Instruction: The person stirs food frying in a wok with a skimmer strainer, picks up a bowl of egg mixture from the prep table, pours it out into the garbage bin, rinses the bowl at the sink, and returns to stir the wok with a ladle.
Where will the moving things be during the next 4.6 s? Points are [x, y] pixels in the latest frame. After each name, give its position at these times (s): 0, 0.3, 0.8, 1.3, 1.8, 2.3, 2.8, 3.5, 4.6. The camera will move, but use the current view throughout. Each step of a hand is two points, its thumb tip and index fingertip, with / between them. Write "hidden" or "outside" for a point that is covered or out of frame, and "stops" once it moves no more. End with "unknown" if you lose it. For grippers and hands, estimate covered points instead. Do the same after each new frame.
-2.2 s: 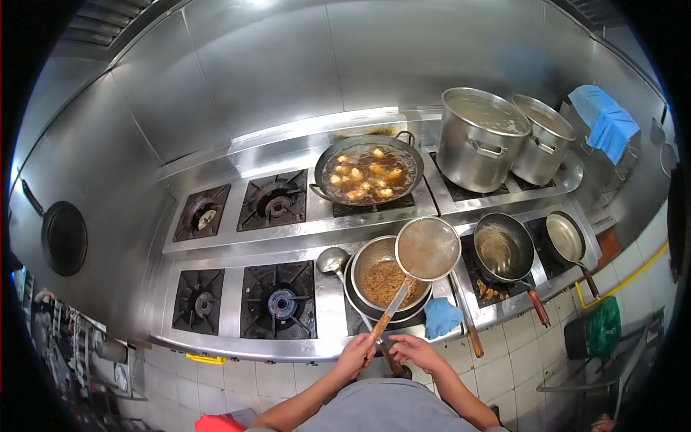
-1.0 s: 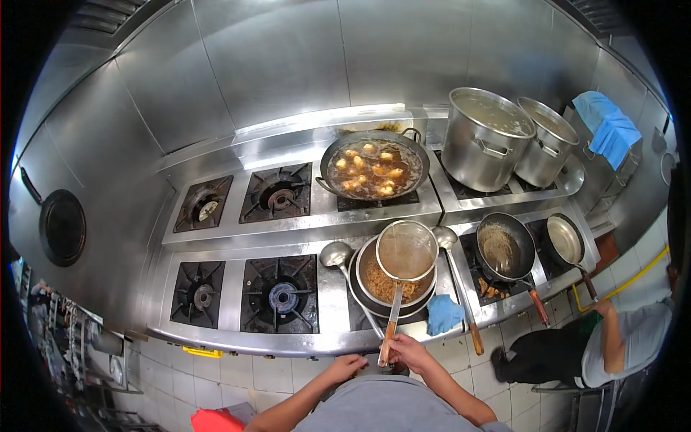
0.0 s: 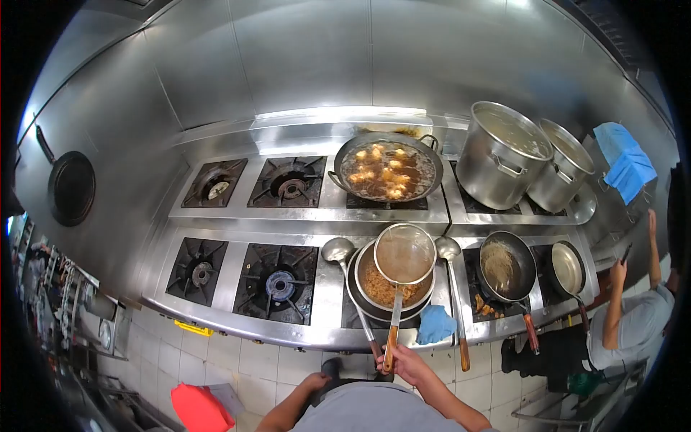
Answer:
left hand: [330, 375]/[329, 374] [313, 376]/[312, 378] [290, 381]/[291, 383] [279, 392]/[279, 396] [273, 382]/[275, 382] [275, 392]/[277, 392] stops
right hand: [394, 345]/[385, 347] [398, 339]/[389, 339] [401, 356]/[393, 351] [405, 365]/[391, 361] [372, 380]/[360, 378] [370, 400]/[374, 399] [362, 404]/[366, 403] stops

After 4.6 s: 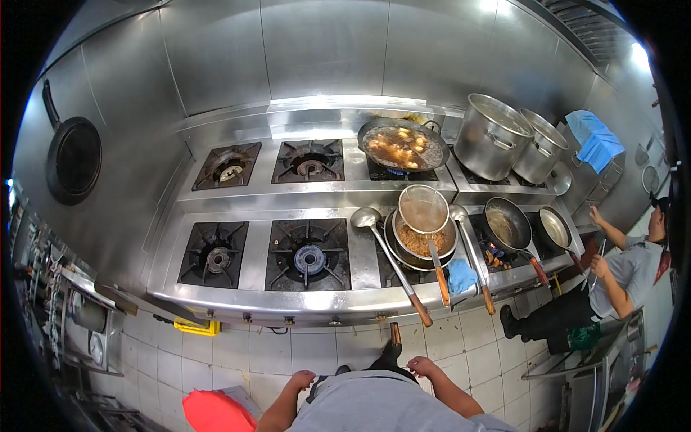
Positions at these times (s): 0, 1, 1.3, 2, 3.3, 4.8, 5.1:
mesh skimmer with wooden handle: [428, 227] [428, 227] [428, 227] [428, 227] [428, 227] [469, 167] [462, 147]
right hand: [407, 363]/[409, 364] [407, 363]/[409, 363] [407, 363]/[409, 363] [407, 364]/[409, 364] [449, 286]/[460, 277] [487, 223]/[483, 223] [485, 177]/[486, 175]

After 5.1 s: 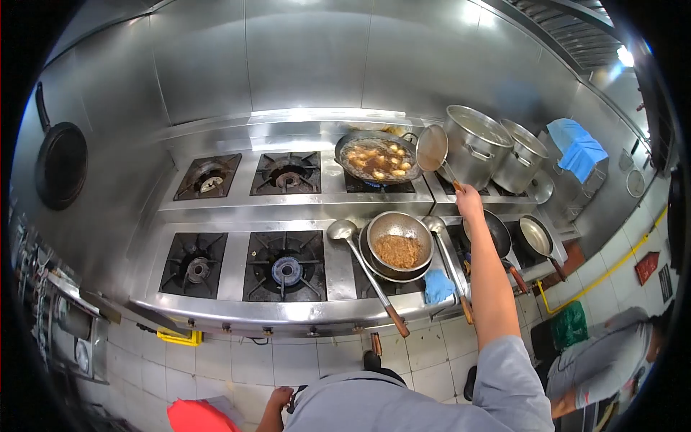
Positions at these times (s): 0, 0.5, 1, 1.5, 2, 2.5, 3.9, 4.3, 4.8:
mesh skimmer with wooden handle: [438, 159] [423, 158] [406, 167] [378, 166] [379, 165] [399, 155] [410, 145] [418, 155] [400, 159]
left hand: [293, 390]/[293, 390] [305, 385]/[305, 387] [320, 378]/[320, 380] [317, 382]/[318, 385] [313, 387]/[313, 389] [321, 383]/[321, 383] [316, 382]/[316, 382] [319, 386]/[319, 387] [321, 385]/[320, 386]
right hand: [459, 188]/[460, 186] [444, 169]/[444, 170] [435, 176]/[436, 178] [411, 178]/[410, 179] [413, 187]/[411, 183] [434, 184]/[434, 171] [440, 175]/[440, 170] [438, 172]/[438, 169] [428, 179]/[429, 172]

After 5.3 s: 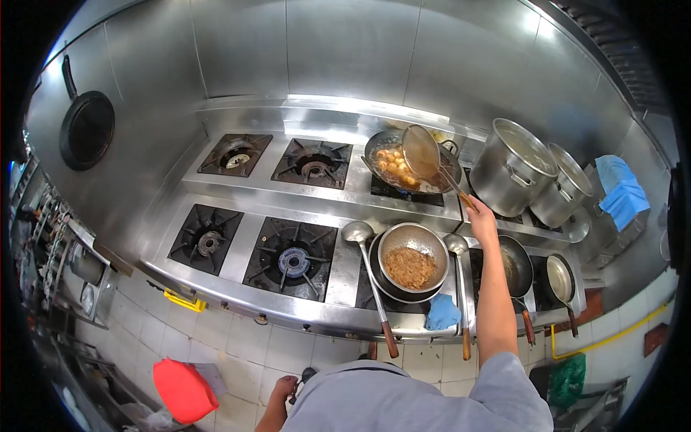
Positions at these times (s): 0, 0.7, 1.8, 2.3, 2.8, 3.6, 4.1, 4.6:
mesh skimmer with wooden handle: [431, 162] [447, 175] [423, 155] [463, 168] [444, 177] [424, 165] [423, 163] [460, 167]
right hand: [469, 207]/[473, 194] [472, 203]/[474, 198] [462, 198]/[466, 186] [481, 197]/[486, 192] [460, 196]/[459, 196] [448, 194]/[451, 187] [467, 201]/[468, 188] [488, 195]/[491, 187]

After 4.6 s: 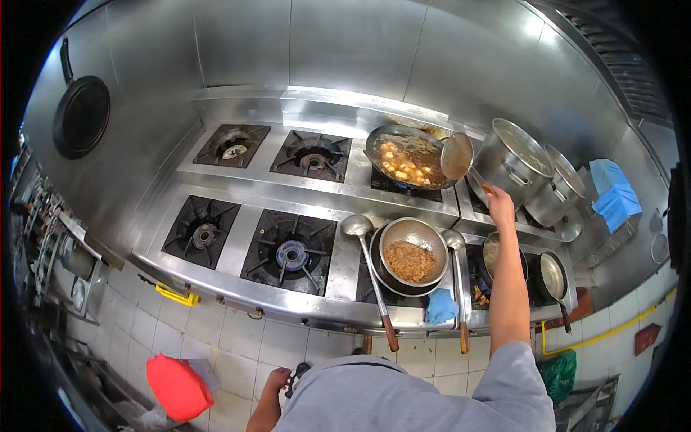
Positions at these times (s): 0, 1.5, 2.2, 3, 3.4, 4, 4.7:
mesh skimmer with wooden handle: [463, 164] [419, 156] [443, 172] [424, 264] [416, 272] stops
left hand: [290, 368]/[291, 369] [294, 378]/[295, 379] [285, 368]/[285, 368] [272, 387]/[273, 384] [283, 351]/[283, 352] [314, 378]/[314, 379] [336, 384]/[333, 385]
right hand: [490, 192]/[493, 185] [442, 189]/[446, 178] [465, 217]/[467, 208] [435, 333]/[437, 325] [438, 332]/[438, 321] [458, 372]/[448, 371] [435, 426]/[430, 427]

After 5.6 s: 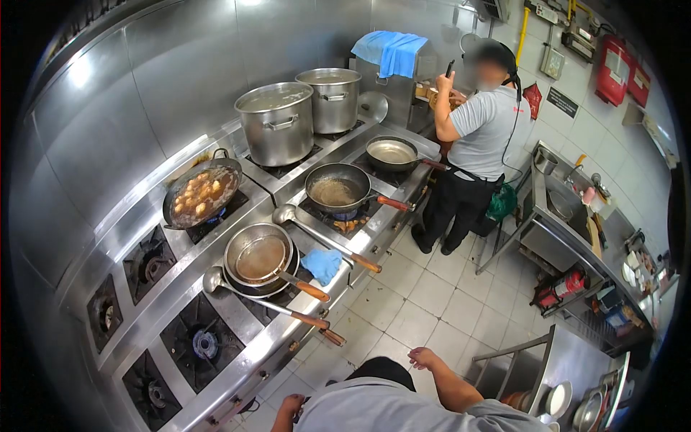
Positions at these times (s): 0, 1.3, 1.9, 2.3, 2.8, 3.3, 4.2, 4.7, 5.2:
left hand: [302, 392]/[304, 395] [289, 402]/[292, 405] stops
right hand: [408, 353]/[409, 353] [385, 362]/[388, 362] [377, 359]/[379, 358] stops

